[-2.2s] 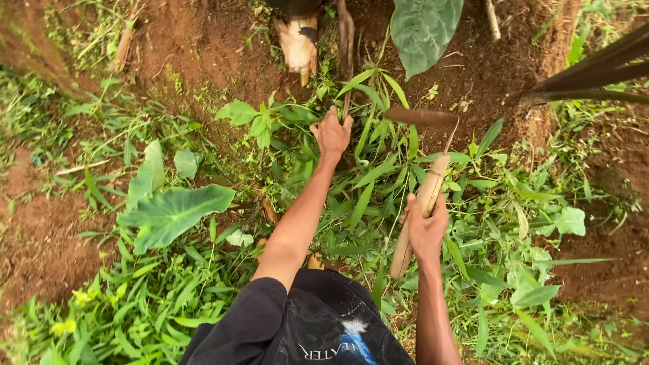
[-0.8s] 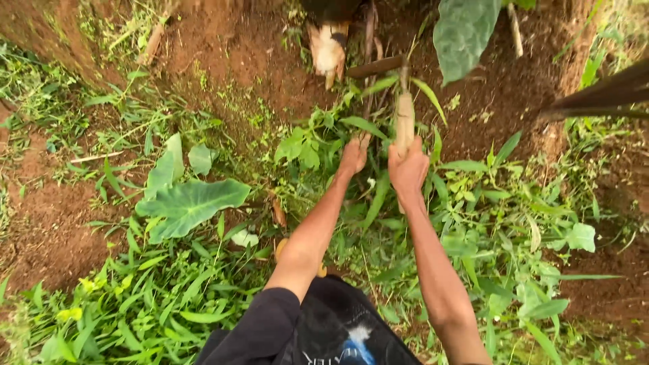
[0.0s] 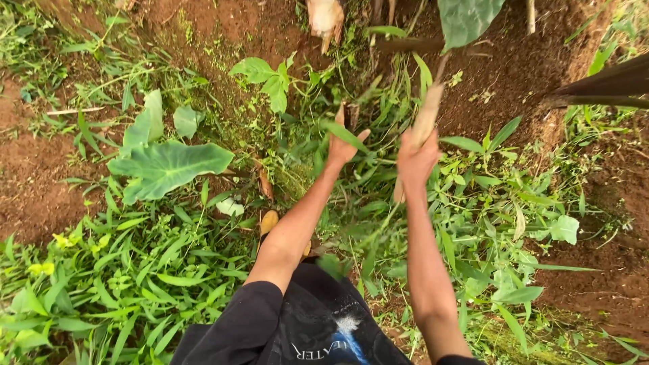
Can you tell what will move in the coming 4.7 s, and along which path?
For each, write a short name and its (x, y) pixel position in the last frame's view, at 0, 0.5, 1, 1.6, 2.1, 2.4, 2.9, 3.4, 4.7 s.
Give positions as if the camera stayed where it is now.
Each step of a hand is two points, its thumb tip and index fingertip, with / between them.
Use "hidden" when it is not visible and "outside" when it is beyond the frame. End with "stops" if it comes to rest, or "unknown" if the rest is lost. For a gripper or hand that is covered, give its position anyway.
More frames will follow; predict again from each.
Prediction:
hand hoe with wooden handle: (427, 114) (384, 138) (406, 128) (480, 115) (452, 106) (427, 117) (412, 127) (407, 130) (409, 143)
bunch of long-leaved grass weeds: (370, 127) (376, 123) (376, 123) (388, 122) (379, 120) stops
left hand: (368, 129)/(339, 104) (339, 153)/(297, 124) (359, 154)/(329, 120) (387, 112)/(374, 92) (372, 119)/(368, 103) (371, 119)/(369, 105) (376, 115)/(373, 113) (372, 124)/(368, 124) (373, 112)/(372, 108)
right hand: (409, 130)/(413, 130) (374, 159)/(382, 163) (390, 142)/(396, 146) (456, 125)/(450, 133) (433, 111)/(429, 119) (407, 124)/(404, 138) (396, 124)/(394, 135) (392, 134)/(386, 141) (390, 146)/(382, 155)

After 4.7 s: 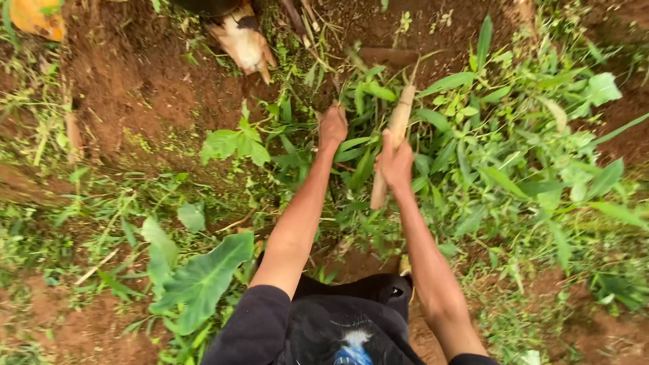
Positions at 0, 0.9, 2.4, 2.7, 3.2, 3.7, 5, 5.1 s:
hand hoe with wooden handle: (400, 118) (398, 117) (430, 121) (394, 167) (389, 72) (311, 83) (348, 114) (332, 113)
weed with light green lobed leaves: (237, 143) (237, 143) (237, 143) (237, 143) (237, 143) (237, 143) (251, 155) (256, 158)
bunch of long-leaved grass weeds: (355, 106) (354, 110) (339, 157) (317, 182) (330, 190) (322, 192) hidden hidden
left hand: (344, 108)/(341, 105) (345, 112)/(339, 101) (340, 164)/(334, 153) (337, 192)/(335, 193) (340, 187)/(336, 181) (337, 193)/(331, 186) (291, 110)/(301, 117) (289, 109)/(299, 118)
right hand: (384, 132)/(382, 144) (395, 130)/(393, 134) (402, 145)/(399, 153) (385, 186)/(389, 197) (370, 94)/(366, 105) (303, 112)/(322, 106) (334, 140)/(337, 142) (325, 136)/(329, 141)

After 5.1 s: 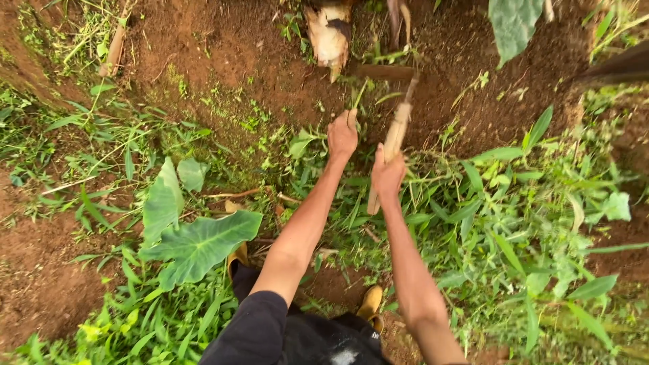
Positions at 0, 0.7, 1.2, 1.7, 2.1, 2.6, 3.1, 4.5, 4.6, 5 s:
hand hoe with wooden handle: (396, 132) (388, 171) (396, 150) (385, 157) (358, 183) (335, 156) (330, 165) (261, 138) (285, 157) (295, 153)
weed with light green lobed leaves: (303, 143) (286, 179) hidden hidden hidden hidden hidden hidden hidden hidden
left hand: (353, 111)/(355, 123) (333, 175)/(332, 185) (328, 185)/(324, 183) (329, 170)/(322, 170) (313, 176)/(311, 172) (303, 180)/(303, 177) (293, 187)/(293, 185) (255, 193)/(258, 192) (260, 192)/(263, 190) (281, 199)/(282, 198)
right hand: (381, 149)/(381, 155) (374, 179)/(369, 191) (381, 164)/(375, 174) (370, 170)/(367, 176) (346, 191)/(349, 203) (327, 171)/(334, 179) (318, 182)/(324, 188) (266, 156)/(282, 150) (285, 175)/(302, 169) (297, 173)/(306, 174)

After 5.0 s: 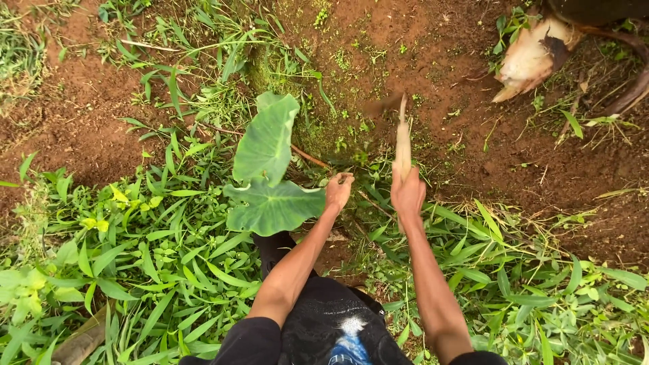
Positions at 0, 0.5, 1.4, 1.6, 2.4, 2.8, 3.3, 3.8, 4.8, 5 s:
hand hoe with wooden handle: (403, 147) (404, 122) (446, 198) (423, 222) (509, 358) outside outside (446, 351) (433, 329) (464, 343)
tangled clump of leafy weeds: hidden hidden (475, 241) (475, 241) (569, 303) (494, 273) (463, 281) (468, 261) (457, 236) (453, 238)
left hand: (352, 178)/(352, 177) (352, 145)/(352, 140) (391, 174)/(389, 162) (377, 183)/(380, 177) (613, 308)/(576, 261) (498, 273)/(491, 270) (476, 274)/(473, 266) (474, 258)/(464, 246) (440, 244)/(439, 233) (431, 232)/(439, 216)
right hand: (394, 167)/(400, 173) (391, 146)/(401, 154) (432, 217)/(430, 221) (410, 230)/(410, 240) outside outside outside (438, 362)/outside (436, 349)/(446, 345) (457, 363)/(467, 363)

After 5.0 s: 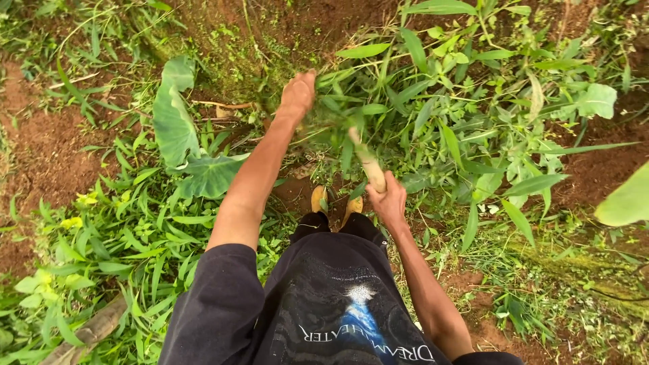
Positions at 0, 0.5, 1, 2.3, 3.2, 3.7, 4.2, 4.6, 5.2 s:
hand hoe with wooden handle: (369, 165) (448, 100) (389, 96) outside (530, 179) outside (522, 162) (505, 162) (622, 59)
large taro leaf with long stalk: (627, 200) (627, 200) (627, 200) outside (426, 167) (411, 176) (390, 186) (398, 187) (370, 182)
tangled clump of leafy weeds: (340, 86) (350, 100) (343, 119) (354, 102) stops
left hand: (308, 87)/(309, 69) (346, 116)/(337, 99) (339, 136)/(335, 123) outside (394, 179)/(396, 179) (400, 186)/(401, 205) (376, 210)/(373, 215) (390, 180)/(372, 157) (422, 111)/(423, 123)
right hand: (370, 185)/(378, 181) (431, 114)/(425, 123) (377, 108)/(379, 122) (646, 179)/(623, 177) (514, 191)/(496, 197) (614, 177)/(596, 183) (497, 175)/(492, 187) (485, 173)/(483, 183) (590, 64)/(568, 72)

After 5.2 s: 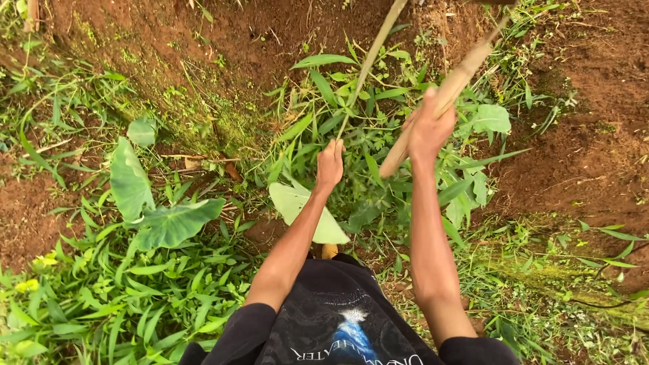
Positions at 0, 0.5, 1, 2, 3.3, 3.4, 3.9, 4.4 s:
hand hoe with wooden handle: (454, 83) (415, 52) (410, 53) (332, 108) (306, 109) (312, 110) (323, 119) (327, 128)
large taro leaf with long stalk: (304, 211) (277, 188) (269, 182) (231, 213) stops
tangled clump of leafy weeds: (296, 140) (296, 140) (296, 140) (296, 140) (293, 126) (300, 127) (304, 134) (302, 144)
left hand: (339, 141)/(345, 152) (325, 133)/(329, 148) (319, 133)/(321, 150) (287, 151)/(286, 152) (301, 130)/(300, 138) (307, 141)/(305, 146) (305, 142)/(304, 147) (298, 141)/(299, 156)
right hand: (432, 89)/(423, 97) (391, 56)/(388, 67) (388, 62)/(390, 71) (320, 123)/(328, 130) (295, 123)/(311, 130) (297, 122)/(312, 131) (313, 133)/(325, 140) (315, 136)/(333, 142)

